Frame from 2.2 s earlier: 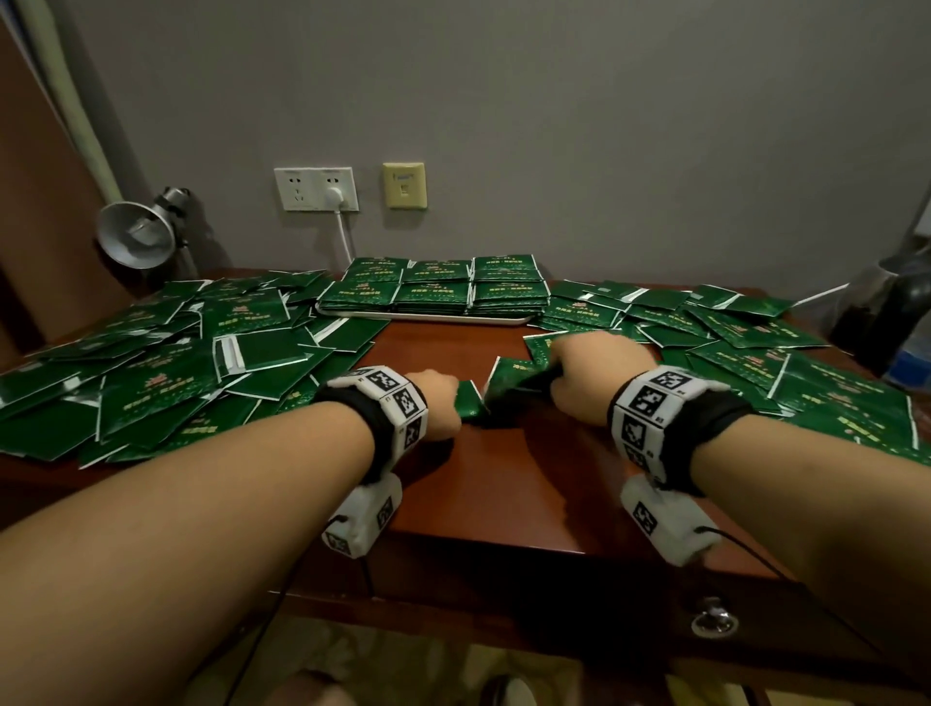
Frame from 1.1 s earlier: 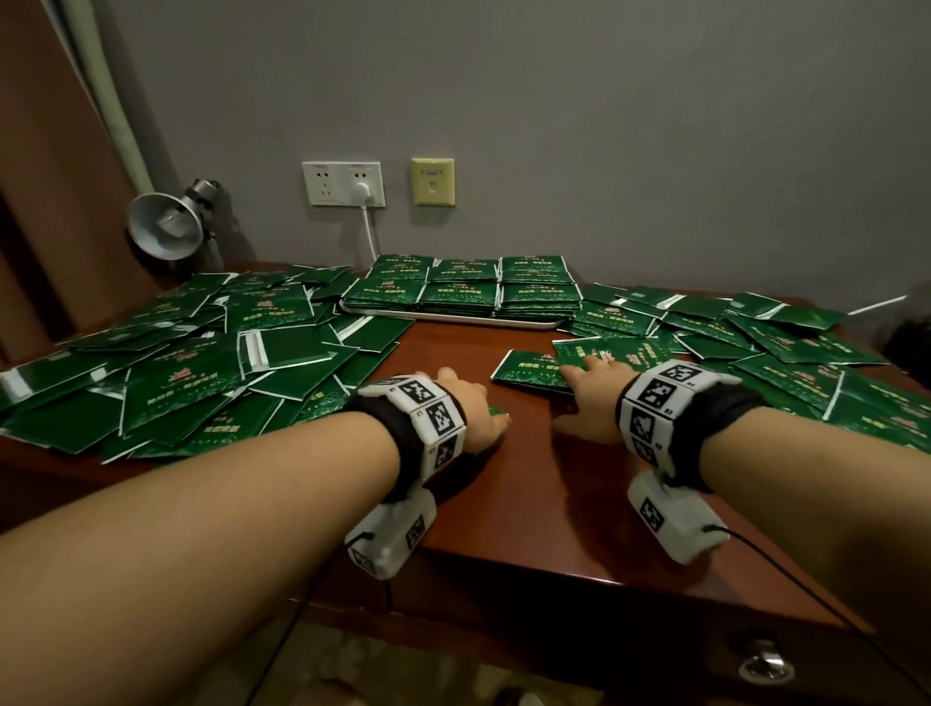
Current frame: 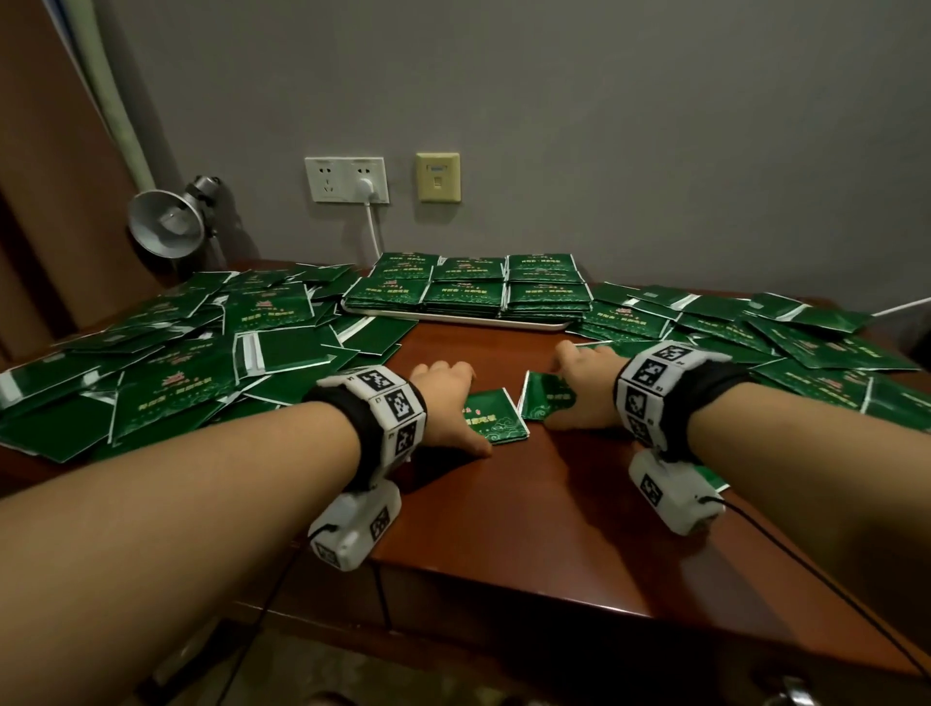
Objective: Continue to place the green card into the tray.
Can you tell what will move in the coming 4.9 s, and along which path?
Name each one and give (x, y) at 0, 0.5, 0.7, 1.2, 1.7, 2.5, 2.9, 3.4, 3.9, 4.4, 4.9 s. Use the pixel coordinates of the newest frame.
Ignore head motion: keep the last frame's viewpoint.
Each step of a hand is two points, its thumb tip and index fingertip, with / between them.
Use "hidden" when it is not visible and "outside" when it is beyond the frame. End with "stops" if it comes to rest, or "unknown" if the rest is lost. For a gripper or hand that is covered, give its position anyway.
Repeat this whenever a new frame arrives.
green card packet: (490, 418) (486, 410) (463, 385) (392, 292) (406, 276) (398, 282) stops
green card packet: (548, 395) (542, 396) (525, 373) (477, 299) (448, 278) (468, 284) stops
green card packet: (618, 348) (618, 348) (618, 348) (618, 348) (618, 348) (618, 348) (618, 348) (618, 348) (629, 368) (606, 384) (587, 392)
green card packet: hidden hidden hidden hidden hidden hidden (663, 432) (667, 429) (635, 421) (615, 422) (635, 417)
left hand: (496, 451)/(472, 379) (492, 462)/(476, 371) (462, 439)/(454, 354) (375, 329)/(398, 275) (393, 305)/(415, 267) (438, 322)/(451, 282) (598, 436)/(599, 382) (600, 430)/(593, 382) (600, 433)/(577, 399) (598, 402)/(572, 385) (605, 445)/(557, 374)
right hand: (541, 426)/(562, 373) (540, 445)/(553, 362) (530, 416)/(539, 346) (484, 330)/(487, 280) (452, 309)/(454, 268) (521, 335)/(538, 296) (638, 469)/(693, 437) (631, 464)/(705, 442) (653, 456)/(654, 436) (635, 424)/(647, 418) (632, 417)/(653, 393)

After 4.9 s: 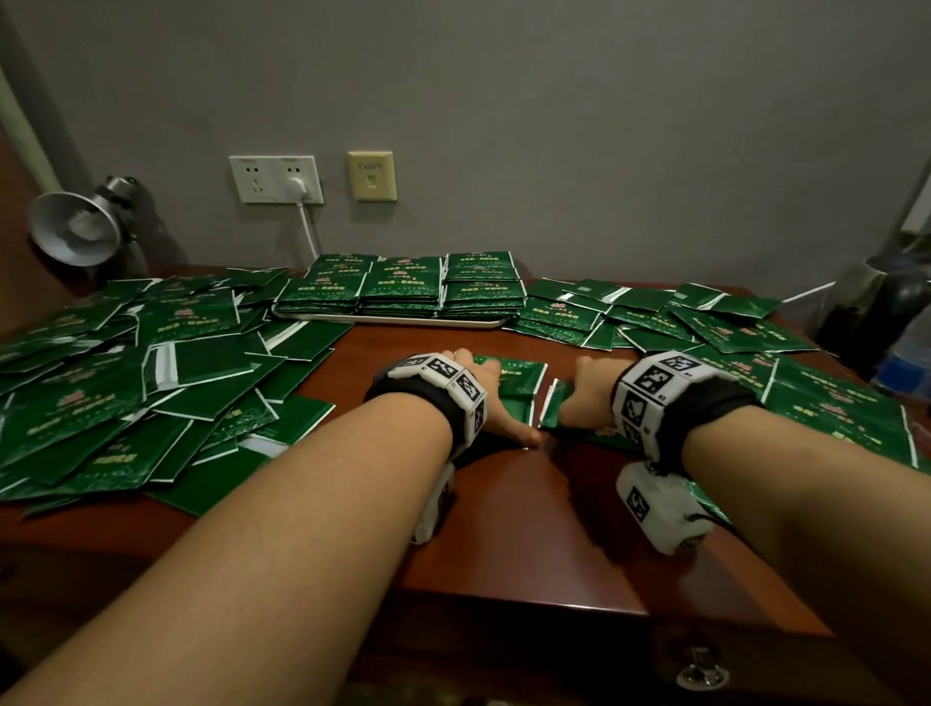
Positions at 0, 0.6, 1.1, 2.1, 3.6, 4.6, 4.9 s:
green card packet: (516, 387) (507, 402) (498, 395) (431, 377) (400, 239) (409, 257) (408, 257)
green card packet: (563, 409) (560, 382) (571, 414) (499, 417) (487, 260) (476, 264) (478, 261)
left hand: (535, 438)/(491, 371) (537, 394)/(484, 354) (497, 416)/(474, 336) (449, 380)/(415, 345) (394, 276)/(388, 233) (420, 264)/(421, 242) (420, 228)/(415, 220)
right hand: (559, 410)/(580, 384) (562, 370)/(574, 357) (565, 361)/(591, 338) (544, 398)/(575, 380) (479, 283)/(482, 238) (466, 267)/(463, 239) (465, 260)/(458, 235)

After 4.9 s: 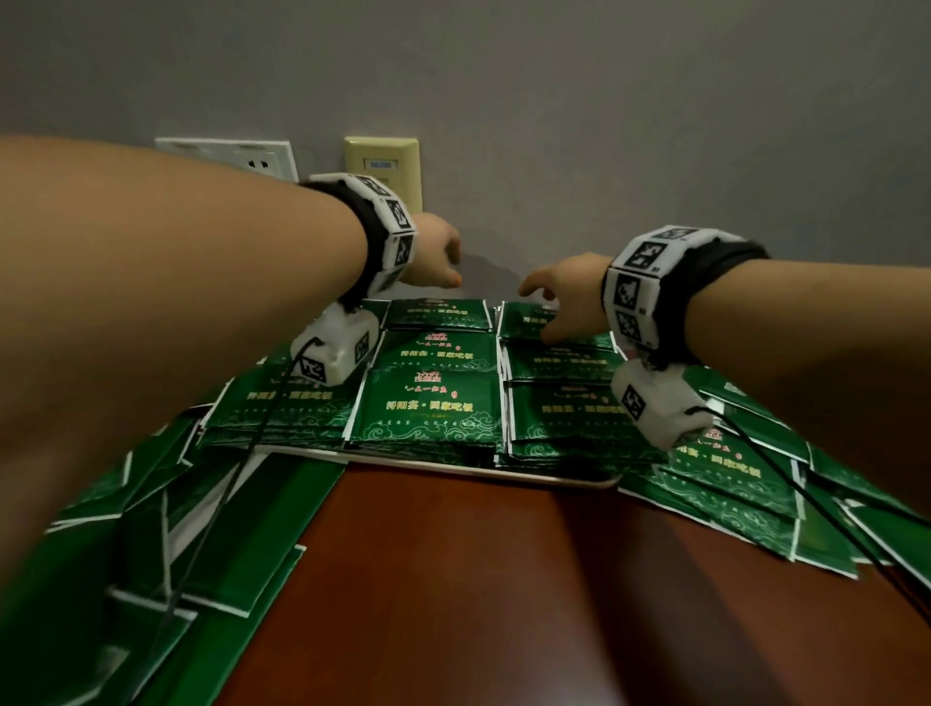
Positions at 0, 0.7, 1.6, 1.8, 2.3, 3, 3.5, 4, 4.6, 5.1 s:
green card packet: (727, 464) (727, 464) (754, 530) (773, 588) outside (552, 647) (404, 681) (363, 630) (391, 672) (404, 652)
green card packet: hidden (730, 520) (749, 612) outside outside outside outside outside outside outside
left hand: (463, 274)/(453, 255) outside/(661, 578) outside/(615, 554) outside/(629, 547) outside/(566, 644) outside/(500, 678) outside/(347, 689) (268, 682)/(287, 616) outside/(363, 597) outside/(390, 590)
right hand: (538, 333)/(522, 284) (859, 617)/(838, 502) outside/(790, 631) outside/(773, 700) outside outside/(642, 632) outside/(528, 669) outside/(550, 687) outside outside/(578, 673)

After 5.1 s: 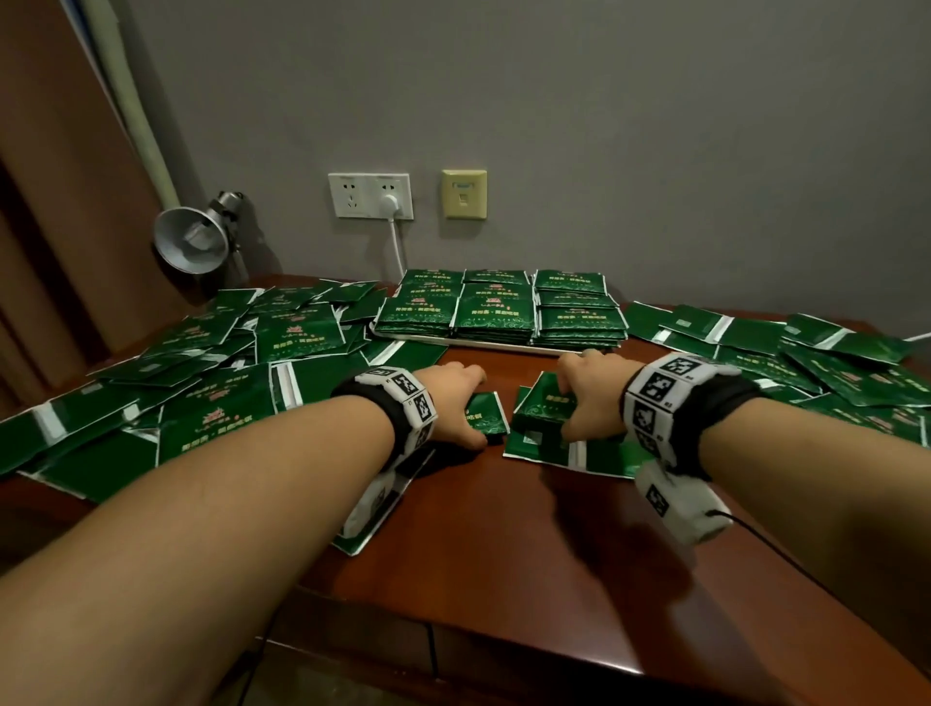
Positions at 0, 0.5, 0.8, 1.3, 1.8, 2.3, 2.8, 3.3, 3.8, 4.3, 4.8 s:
green card packet: (484, 415) (415, 298) (425, 257) (441, 261) (431, 272) stops
green card packet: (545, 402) (493, 327) (466, 290) (444, 275) (424, 273) (433, 286) stops
green card packet: (576, 448) (576, 448) (576, 448) (576, 448) (576, 448) (576, 448) (585, 439) (577, 433) (582, 432) (567, 422) (577, 436)
green card packet: hidden hidden hidden hidden hidden hidden (733, 386) (733, 386) (688, 379) (705, 374) (616, 393)
left hand: (487, 443)/(480, 378) (415, 323)/(409, 266) (424, 275)/(419, 229) (444, 271)/(447, 238) (429, 240)/(433, 223) (434, 269)/(448, 263) (563, 481)/(563, 401) (561, 475)/(547, 405) (581, 457)/(521, 399) (535, 403)/(541, 399) (587, 488)/(550, 412)
right hand: (557, 434)/(564, 389) (505, 359)/(504, 322) (477, 315)/(474, 286) (455, 288)/(451, 270) (435, 288)/(432, 265) (495, 298)/(478, 287) (621, 508)/(630, 433) (604, 503)/(628, 432) (716, 439)/(721, 396) (783, 454)/(771, 433) (630, 375)/(657, 375)

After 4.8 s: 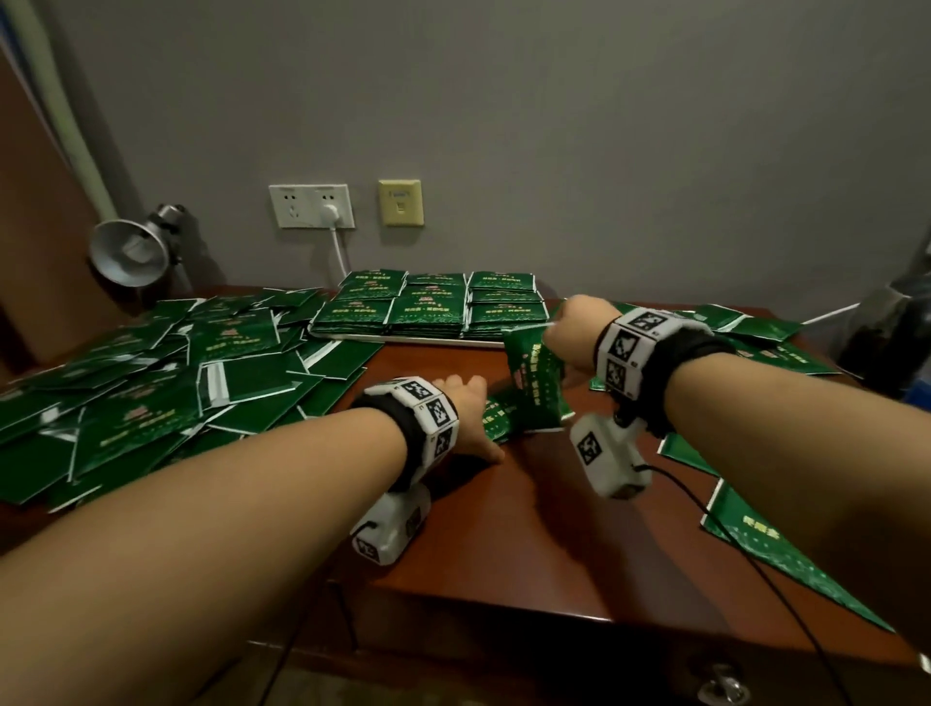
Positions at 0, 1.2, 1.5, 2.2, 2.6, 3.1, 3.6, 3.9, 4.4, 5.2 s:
green card packet: (498, 416) (473, 414) (467, 416) (430, 359) (434, 316) (440, 308) (428, 307) stops
green card packet: (535, 377) (509, 425) (503, 423) (519, 359) (511, 314) (489, 309) (504, 308) stops
green card packet: hidden hidden hidden hidden hidden hidden hidden hidden (686, 437) (562, 400)
left hand: (502, 461)/(473, 396) (472, 448)/(447, 391) (472, 457)/(443, 397) (409, 383)/(419, 325) (419, 337)/(426, 288) (437, 331)/(442, 289) (440, 340)/(439, 279) (478, 405)/(464, 356) (533, 446)/(505, 408) (528, 454)/(521, 421)
right hand: (538, 355)/(564, 355) (498, 462)/(545, 397) (497, 463)/(533, 396) (522, 390)/(515, 328) (512, 338)/(510, 293) (487, 332)/(485, 292) (498, 342)/(501, 281) (523, 407)/(544, 350) (660, 459)/(688, 456) (542, 468)/(528, 455)

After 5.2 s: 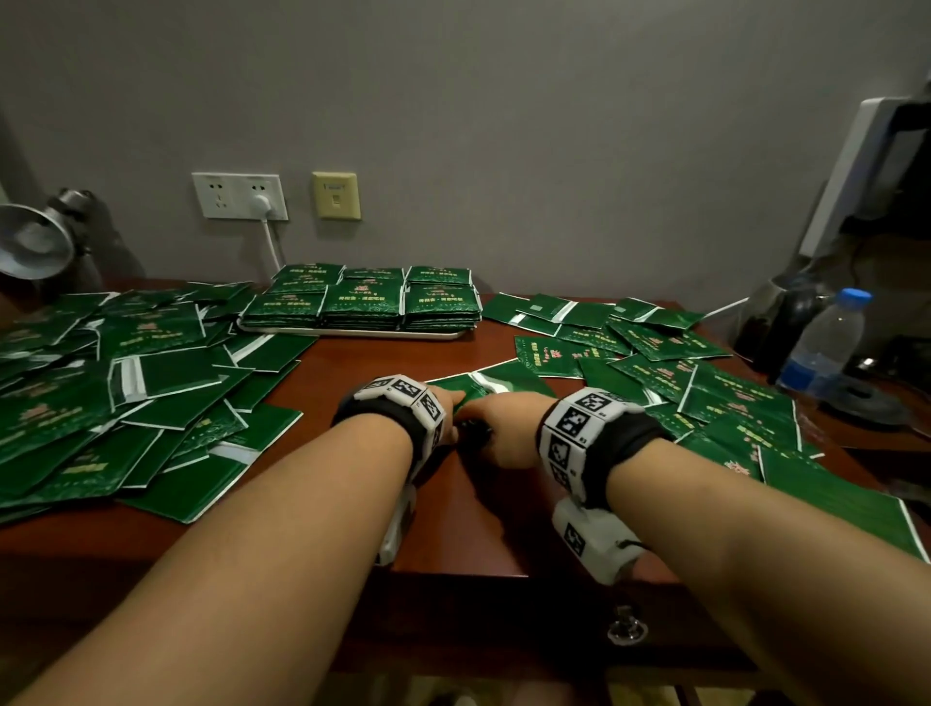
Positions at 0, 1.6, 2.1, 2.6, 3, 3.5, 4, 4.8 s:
green card packet: (492, 384) (379, 430) (382, 437) (381, 437) (380, 437) (380, 423) (297, 328) (313, 302)
green card packet: (557, 357) (442, 388) (433, 395) (450, 383) (440, 401) (416, 397) (403, 315) (368, 284)
left hand: (461, 437)/(455, 407) (339, 480)/(350, 439) (359, 384)/(368, 356) (393, 433)/(400, 404) (395, 465)/(356, 404) (395, 468)/(366, 398) (283, 362)/(310, 296) (307, 325)/(327, 272)
right hand: (472, 447)/(459, 437) (421, 438)/(441, 397) (424, 436)/(437, 353) (437, 385)/(445, 373) (429, 432)/(446, 366) (412, 450)/(431, 381) (402, 344)/(402, 287) (356, 288)/(362, 254)

